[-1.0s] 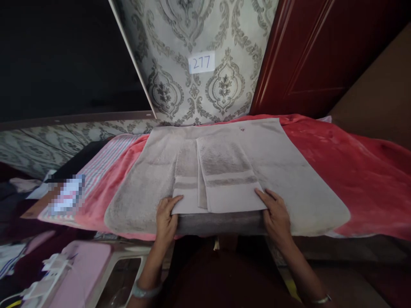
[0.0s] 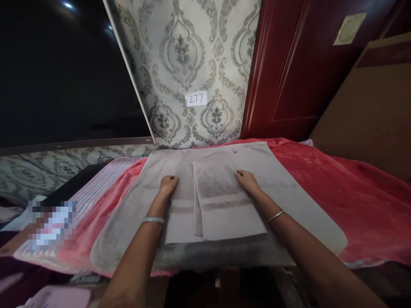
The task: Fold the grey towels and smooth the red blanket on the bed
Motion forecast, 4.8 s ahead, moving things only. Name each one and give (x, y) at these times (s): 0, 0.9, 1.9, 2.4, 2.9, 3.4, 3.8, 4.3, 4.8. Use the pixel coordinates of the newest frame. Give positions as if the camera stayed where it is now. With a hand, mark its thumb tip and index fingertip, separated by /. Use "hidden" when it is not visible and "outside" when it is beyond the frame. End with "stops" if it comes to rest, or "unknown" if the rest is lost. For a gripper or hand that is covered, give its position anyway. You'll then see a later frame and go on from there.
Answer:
left hand: (178, 178)/(179, 180) (178, 167)/(177, 172) (178, 167)/(177, 172) (179, 167)/(179, 172) (180, 167)/(180, 171) (179, 167)/(180, 171) (179, 166)/(179, 171) (180, 167)/(177, 175) (179, 170)/(176, 175)
right hand: (235, 173)/(232, 174) (232, 163)/(231, 166) (227, 161)/(228, 161) (215, 183)/(209, 181) (209, 230)/(196, 210) (232, 231)/(208, 213) (237, 235)/(214, 214) (247, 179)/(244, 176) (238, 175)/(239, 175)

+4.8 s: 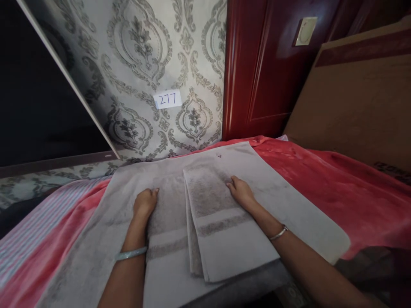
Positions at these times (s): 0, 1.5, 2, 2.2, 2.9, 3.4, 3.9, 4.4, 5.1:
left hand: (157, 190)/(154, 197) (159, 245)/(154, 237) (158, 248)/(153, 265) (155, 250)/(153, 262) (205, 251)/(196, 229) (197, 255)/(201, 241) (198, 261)/(205, 243) (199, 265)/(203, 241) (195, 262)/(196, 244)
right hand: (229, 184)/(229, 184) (245, 214)/(241, 203) (251, 222)/(247, 216) (253, 222)/(247, 216) (221, 249)/(210, 228) (221, 283)/(211, 250) (231, 267)/(216, 258) (219, 288)/(208, 270) (214, 274)/(204, 273)

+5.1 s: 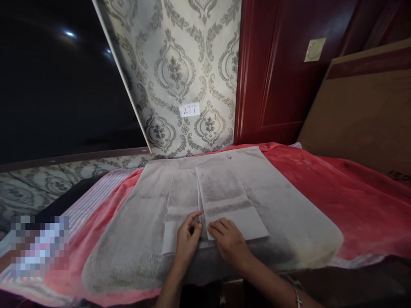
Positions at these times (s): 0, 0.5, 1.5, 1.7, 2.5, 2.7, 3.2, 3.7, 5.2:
left hand: (201, 222)/(203, 214) (220, 229)/(217, 208) (215, 237)/(217, 211) (215, 233)/(216, 210) (216, 244)/(217, 221) (216, 244)/(217, 221) (214, 238)/(216, 221) (210, 239)/(216, 227) (214, 243)/(216, 228)
right hand: (214, 236)/(207, 234) (216, 201)/(211, 189) (199, 171)/(197, 168) (199, 170)/(198, 167) (193, 183)/(191, 176) (194, 183)/(192, 175) (192, 182)/(191, 174) (193, 181)/(190, 174) (255, 211)/(247, 203)

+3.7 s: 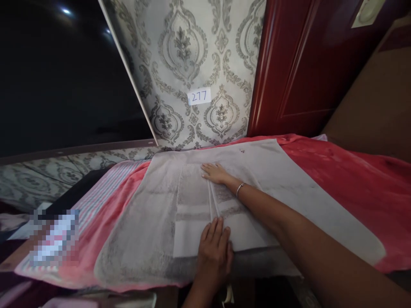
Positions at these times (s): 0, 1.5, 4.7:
small grey towel with striped border: (218, 201) (223, 200) (225, 184)
left hand: (225, 243)/(230, 230) (229, 247)/(231, 231) (196, 236)/(191, 224)
right hand: (202, 176)/(199, 168) (278, 216)/(268, 205) (234, 94)/(230, 112)

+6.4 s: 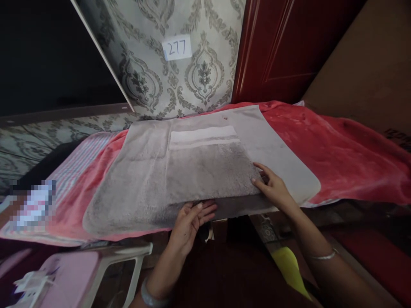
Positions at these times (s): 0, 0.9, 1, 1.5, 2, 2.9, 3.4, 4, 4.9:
left hand: (206, 202)/(201, 208) (200, 168)/(199, 153) (198, 163)/(195, 150) (196, 153)/(194, 142) (190, 158)/(189, 149) (198, 186)/(205, 178) (205, 188)/(213, 179) (211, 188)/(213, 183) (214, 196)/(219, 183)
right hand: (253, 178)/(253, 164) (221, 157)/(219, 145) (220, 153)/(218, 143) (214, 146)/(213, 137) (224, 154)/(221, 145) (223, 204)/(213, 195) (220, 196)/(212, 196) (237, 186)/(227, 182) (232, 193)/(225, 181)

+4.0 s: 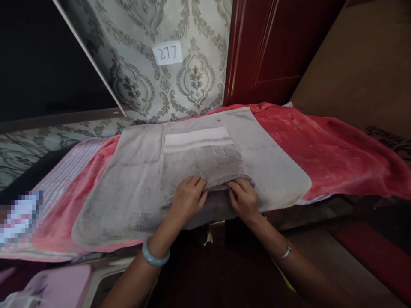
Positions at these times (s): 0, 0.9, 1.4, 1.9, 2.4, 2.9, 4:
left hand: (206, 191)/(208, 185) (209, 198)/(214, 185) (202, 169)/(205, 156) (199, 143)/(196, 136) (188, 146)/(187, 140) (184, 190)/(185, 176) (213, 201)/(213, 184)
right hand: (231, 187)/(222, 184) (227, 195)/(220, 183) (213, 190)/(202, 178) (214, 190)/(201, 177) (214, 188)/(205, 177) (224, 196)/(216, 180) (242, 177)/(242, 165)

